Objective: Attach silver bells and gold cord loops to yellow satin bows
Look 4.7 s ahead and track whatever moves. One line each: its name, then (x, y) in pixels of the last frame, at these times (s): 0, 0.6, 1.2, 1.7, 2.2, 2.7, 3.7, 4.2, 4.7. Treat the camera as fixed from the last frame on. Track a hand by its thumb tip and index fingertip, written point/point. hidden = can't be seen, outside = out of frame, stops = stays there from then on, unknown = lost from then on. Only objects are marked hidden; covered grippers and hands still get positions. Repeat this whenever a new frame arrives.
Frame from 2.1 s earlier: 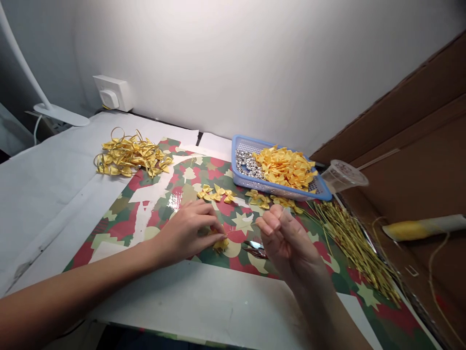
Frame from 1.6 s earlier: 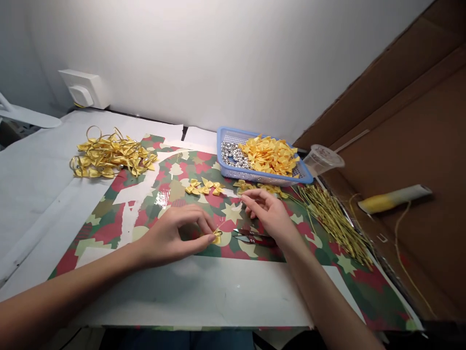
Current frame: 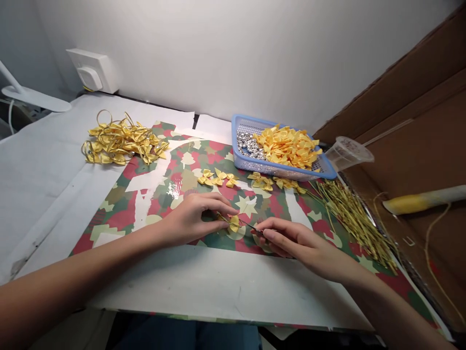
black and red thread snips: (261, 233) (249, 233) stops
right hand: (264, 231)/(255, 239) (251, 230)/(246, 239) stops

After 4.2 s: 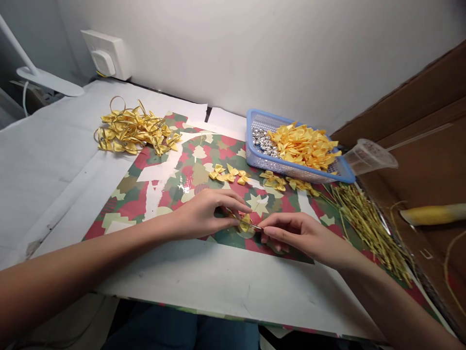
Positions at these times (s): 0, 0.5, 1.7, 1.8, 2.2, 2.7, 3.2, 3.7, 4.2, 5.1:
yellow satin bow with bell and gold loop: (245, 223) (245, 223) (240, 220) (239, 219) (237, 217) (232, 207) (236, 208) (238, 209) (243, 214) (249, 209)
black and red thread snips: (265, 231) (265, 232) (288, 215) (285, 215) (292, 215) (307, 214) stops
left hand: (241, 221)/(254, 215) (241, 222)/(254, 215) (239, 218)/(254, 208) (239, 221)/(254, 211) (229, 215)/(227, 201) (236, 208)/(237, 204) (239, 211)/(239, 190) (242, 210)/(238, 206) (245, 219)/(242, 213) (243, 211)/(241, 209)
right hand: (262, 230)/(257, 236) (263, 229)/(257, 235) (285, 218)/(275, 211) (283, 217)/(273, 210) (259, 207)/(255, 211) (237, 202)/(240, 209) (253, 191)/(258, 192) (265, 193)/(256, 198) (268, 190)/(268, 183) (271, 194)/(275, 188)

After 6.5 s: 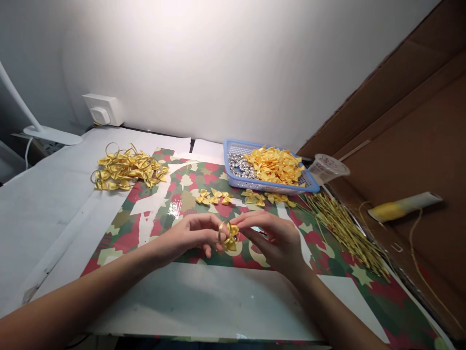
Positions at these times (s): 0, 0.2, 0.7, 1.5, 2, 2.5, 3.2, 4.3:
yellow satin bow with bell and gold loop: (230, 235) (230, 236) (228, 236) (212, 213) (134, 166) hidden hidden hidden
yellow satin bow with thin gold thread: (203, 197) (203, 197) (203, 197) (203, 197) (203, 197) (203, 197) (211, 223) (207, 231)
left hand: (226, 237)/(225, 239) (231, 245)/(221, 239) (234, 247)/(219, 235) (214, 212)/(207, 210) (131, 161)/(131, 151) (194, 200)/(201, 196) (207, 223)/(208, 217) (221, 230)/(223, 224)
right hand: (242, 228)/(237, 232) (239, 229)/(236, 232) (235, 231)/(231, 231) (234, 225)/(233, 219) (238, 217)/(234, 215) (253, 197)/(253, 198) (243, 216)/(241, 219) (229, 220)/(230, 228)

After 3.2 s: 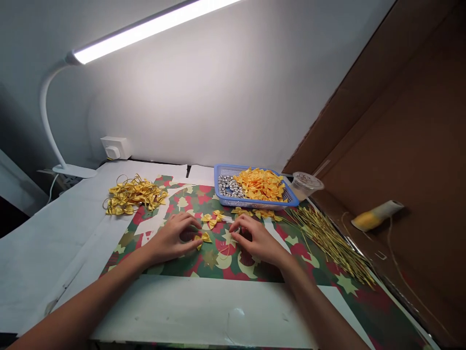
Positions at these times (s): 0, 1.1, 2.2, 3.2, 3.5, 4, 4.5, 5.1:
yellow satin bow with thin gold thread: (203, 238) (198, 244) (198, 248) (200, 245) (200, 246) (204, 247) (211, 247) (205, 245)
left hand: (201, 240)/(203, 234) (211, 244)/(214, 239) (206, 230)/(206, 235) (207, 225)/(204, 231) (203, 223)/(202, 225) (209, 233)/(204, 241) (212, 249)/(210, 254) (215, 250)/(214, 248)
right hand: (233, 232)/(232, 235) (218, 236)/(219, 242) (211, 241)/(210, 247) (207, 249)/(207, 252) (206, 249)/(208, 254) (217, 241)/(214, 236) (218, 241)/(214, 244) (213, 248)/(211, 250)

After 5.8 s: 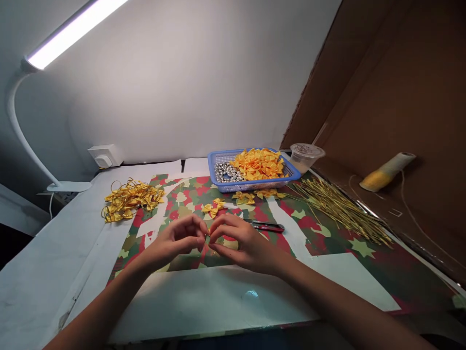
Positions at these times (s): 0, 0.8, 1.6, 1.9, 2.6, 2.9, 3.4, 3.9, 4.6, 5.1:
yellow satin bow with thin gold thread: (204, 236) (208, 232) (212, 230) (213, 233) (213, 232) (212, 233) (205, 234) (206, 229) (204, 234) (205, 234)
left hand: (205, 240)/(205, 236) (208, 225)/(204, 217) (213, 227)/(212, 218) (215, 232)/(215, 220) (211, 227)/(202, 226) (212, 224)/(203, 222) (209, 221)/(201, 217) (212, 227)/(204, 213) (206, 222)/(201, 211) (202, 224)/(202, 211)
right hand: (212, 246)/(212, 250) (216, 236)/(214, 237) (221, 225)/(218, 229) (219, 228)/(220, 232) (218, 232)/(216, 231) (215, 232)/(215, 237) (209, 239)/(208, 237) (211, 236)/(211, 234) (210, 237)/(211, 235) (213, 234)/(210, 234)

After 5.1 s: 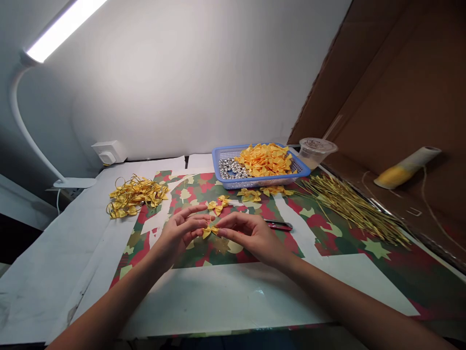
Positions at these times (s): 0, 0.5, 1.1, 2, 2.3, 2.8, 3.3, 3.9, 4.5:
left hand: (207, 221)/(207, 208) (210, 218)/(207, 208) (201, 208)/(200, 200) (213, 228)/(209, 234) (210, 225)/(205, 231) (208, 222)/(203, 228) (214, 226)/(209, 232) (214, 227)/(209, 232) (215, 231)/(213, 232)
right hand: (218, 232)/(215, 231) (218, 231)/(216, 230) (221, 227)/(219, 226) (223, 226)/(222, 224) (225, 221)/(227, 222) (215, 247)/(218, 237) (213, 235)/(212, 236) (215, 229)/(220, 234) (216, 229)/(220, 234)

